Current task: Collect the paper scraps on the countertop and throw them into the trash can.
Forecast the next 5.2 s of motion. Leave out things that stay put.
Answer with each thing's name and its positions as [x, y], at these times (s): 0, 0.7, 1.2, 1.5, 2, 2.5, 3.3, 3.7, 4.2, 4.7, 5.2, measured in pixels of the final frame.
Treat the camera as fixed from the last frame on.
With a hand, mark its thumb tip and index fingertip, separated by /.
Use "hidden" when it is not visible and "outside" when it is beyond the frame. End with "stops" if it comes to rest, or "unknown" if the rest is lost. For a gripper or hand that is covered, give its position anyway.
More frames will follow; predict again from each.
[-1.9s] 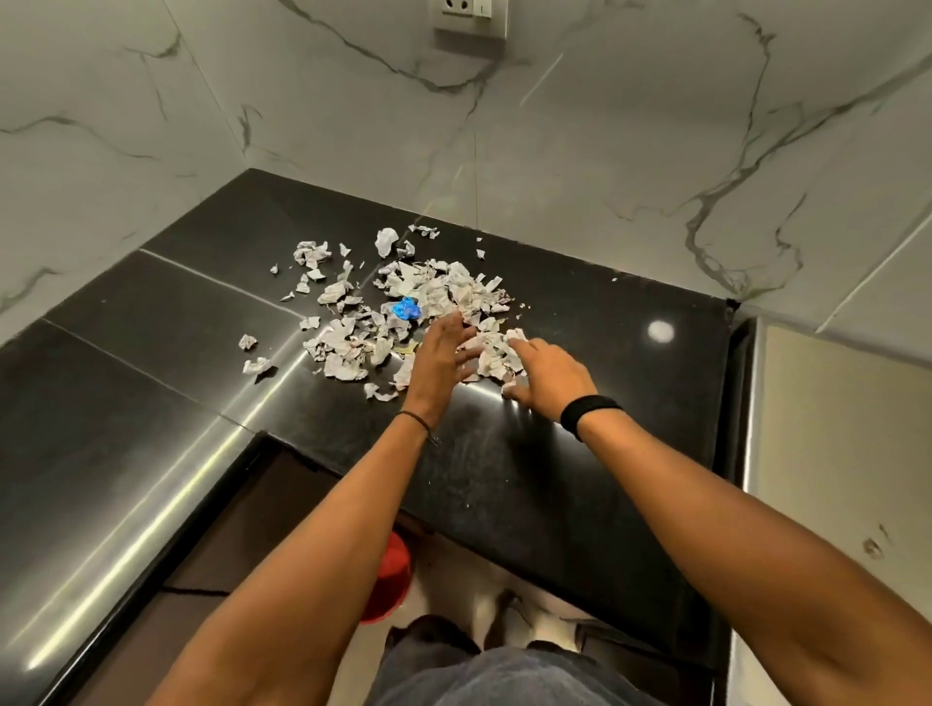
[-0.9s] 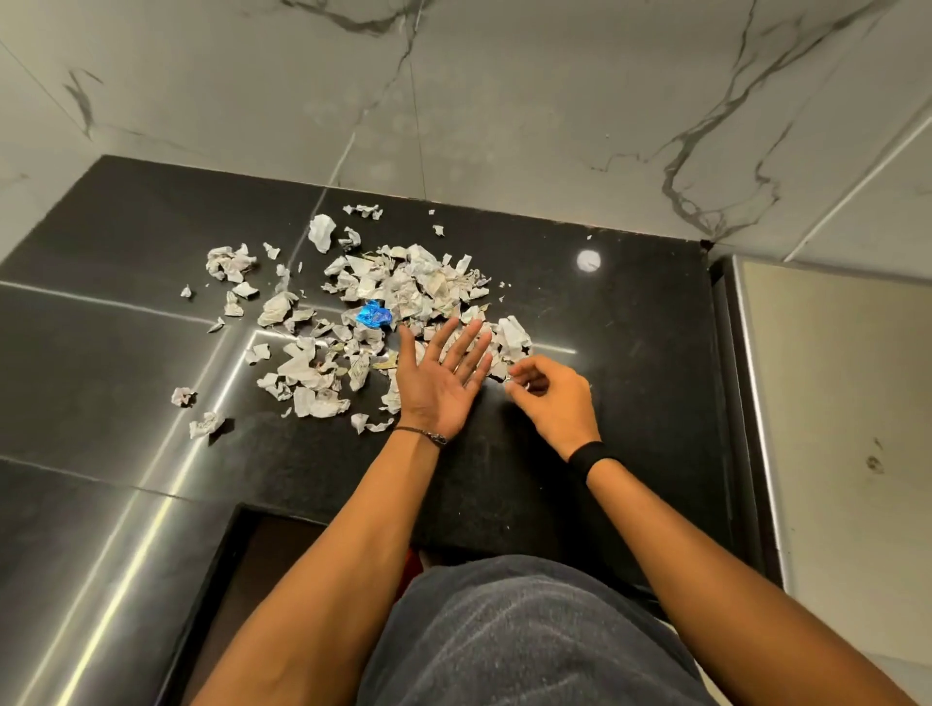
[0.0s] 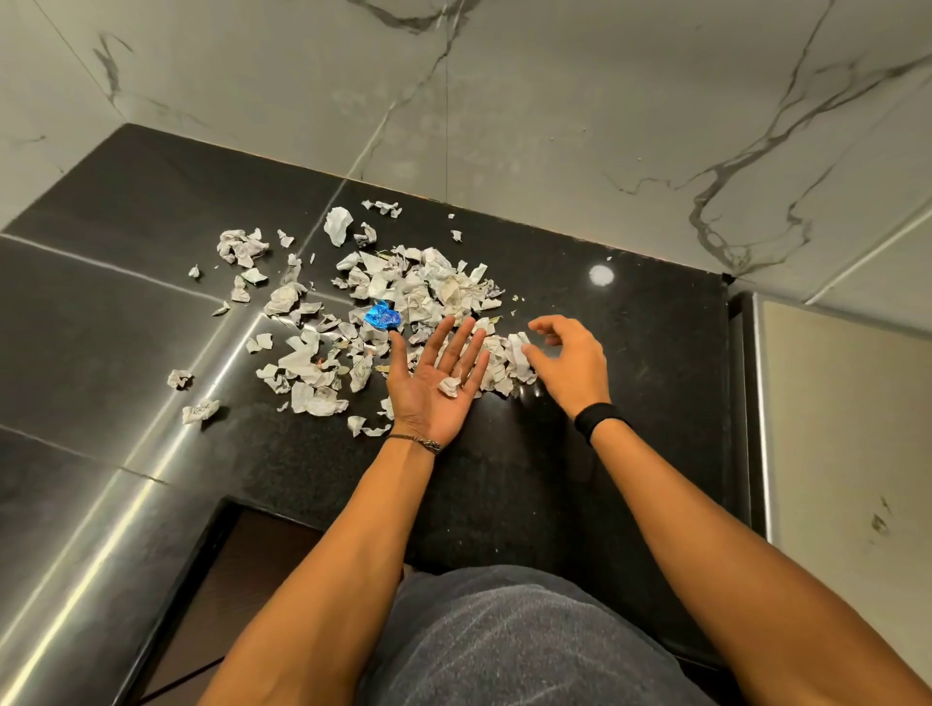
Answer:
large white paper scrap: [517, 352] [502, 329] [462, 375] [463, 364] [454, 375] [477, 370] [472, 362] [474, 363] [470, 363] [433, 359] [440, 357]
bunch of white paper scraps: hidden hidden hidden [512, 352] [513, 349] [480, 335] [442, 358] [443, 360] [447, 357] [409, 357] [416, 355]
thin white paper scrap: hidden hidden hidden hidden hidden hidden [541, 351] [536, 338] [491, 334] hidden hidden
left hand: [410, 327]/[458, 329] [415, 317]/[458, 319] [418, 325]/[471, 321] [417, 321]/[471, 321] [421, 323]/[471, 323] [431, 313]/[483, 316] [436, 321]/[480, 323] [434, 315]/[482, 319] [435, 318]/[477, 318] [397, 317]/[443, 313] [399, 311]/[441, 308]
right hand: [525, 348]/[530, 330] [490, 343]/[509, 306] [467, 346]/[486, 316] [519, 354]/[528, 329] [515, 360]/[517, 340] [486, 336]/[485, 315] [534, 367]/[543, 338] [540, 345]/[541, 340] [491, 322]/[491, 322] [468, 379]/[484, 331] [503, 351]/[499, 340]

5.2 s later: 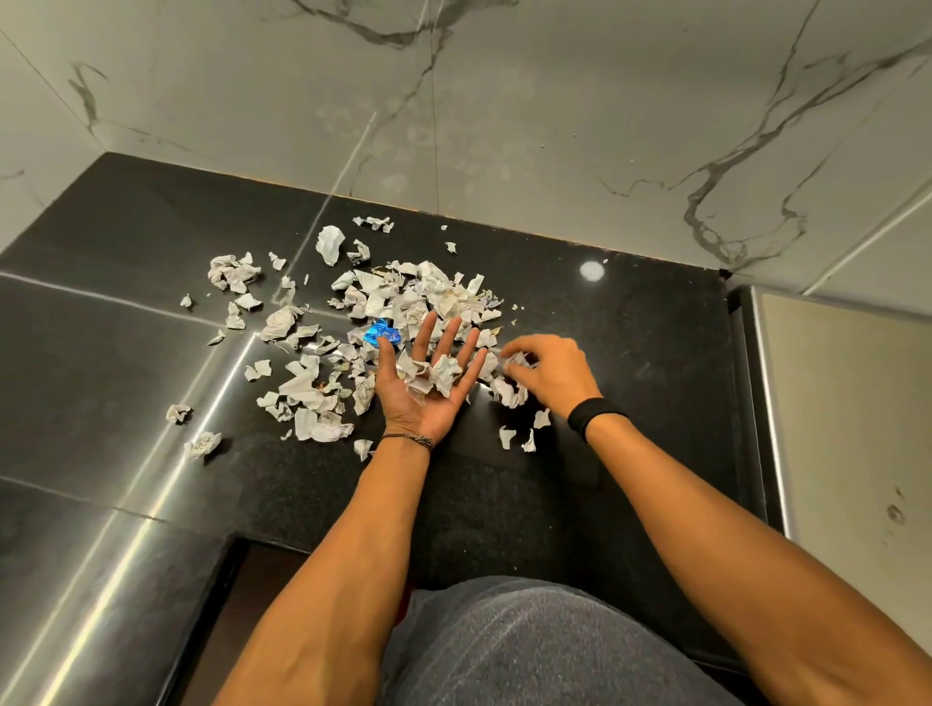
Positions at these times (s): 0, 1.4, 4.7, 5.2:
bunch of white paper scraps: [419, 374] [456, 371] hidden hidden
left hand: [399, 331]/[441, 324] [423, 330]/[474, 324] unknown
right hand: [508, 364]/[502, 352] [431, 363]/[456, 316] [313, 645]/[304, 649] outside

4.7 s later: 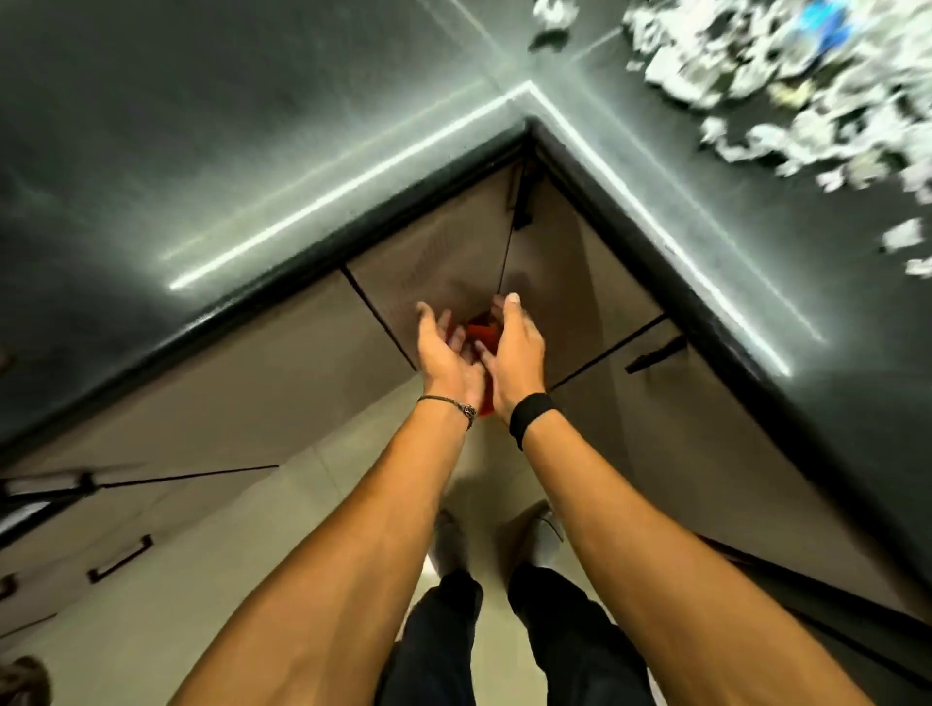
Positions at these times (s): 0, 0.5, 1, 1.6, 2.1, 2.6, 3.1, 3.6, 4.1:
small bunch of paper scraps: hidden hidden hidden hidden [929, 227] outside [914, 152] [907, 163] outside
right hand: [506, 297]/[486, 301] [571, 175]/[546, 162] outside/[927, 65] outside [912, 224]/outside outside outside outside outside

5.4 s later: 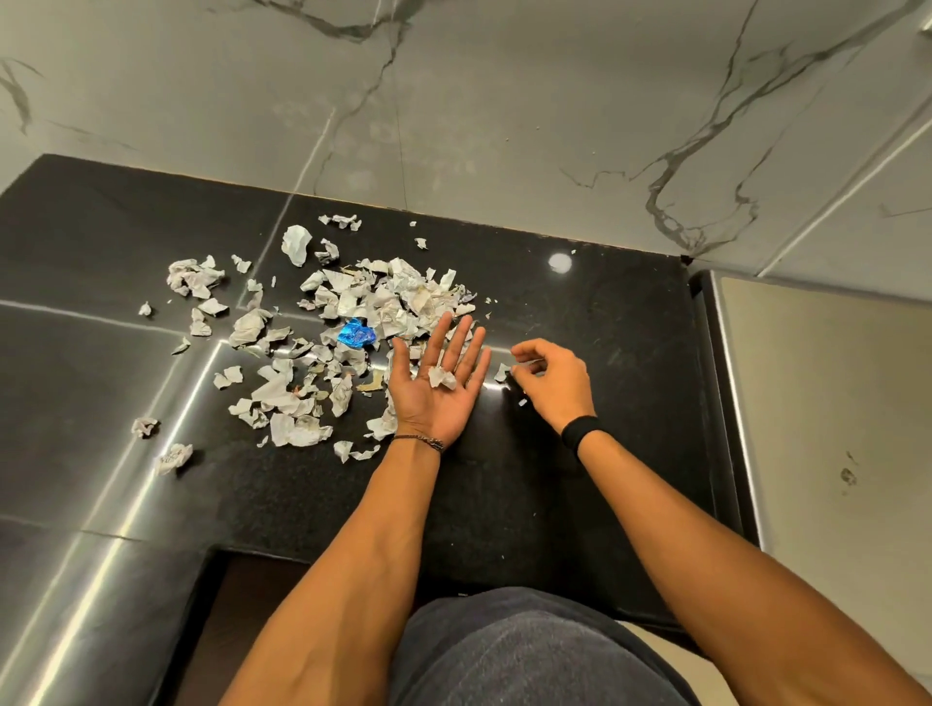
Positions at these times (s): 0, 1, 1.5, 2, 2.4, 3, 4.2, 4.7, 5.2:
small torn paper scrap: [502, 373] [478, 379] [470, 396] hidden hidden hidden hidden hidden hidden
small bunch of paper scraps: [443, 378] [470, 380] [460, 397] [448, 407] [358, 407] [319, 405] [346, 407] [349, 404] [355, 387]
left hand: [408, 334]/[455, 326] [447, 340]/[474, 336] [434, 353]/[454, 352] [408, 371]/[447, 351] [317, 370]/[366, 348] [276, 363]/[329, 347] [309, 363]/[358, 350] [311, 360]/[358, 347] [326, 356]/[371, 343]
right hand: [514, 369]/[512, 354] [532, 383]/[526, 371] [525, 402]/[517, 397] [479, 395]/[468, 385] [424, 390]/[417, 379] [385, 413]/[378, 405] [388, 447]/[396, 410] [398, 378]/[393, 366] [344, 400]/[338, 373]

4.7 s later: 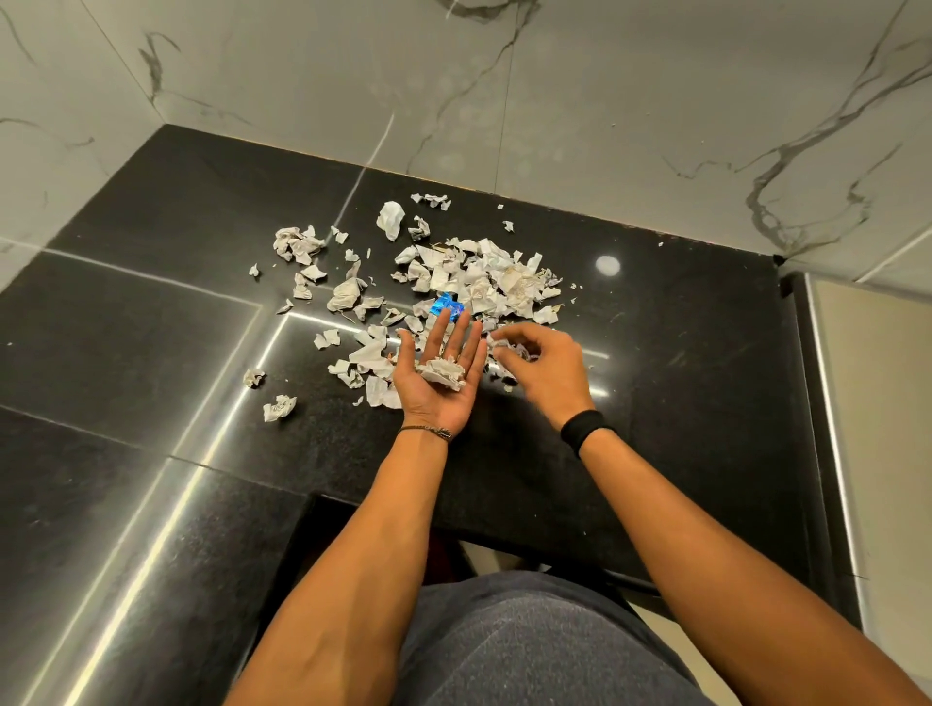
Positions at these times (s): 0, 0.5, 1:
right hand: [499, 350]/[494, 337] [450, 365]/[446, 339] [510, 341]/[500, 323]

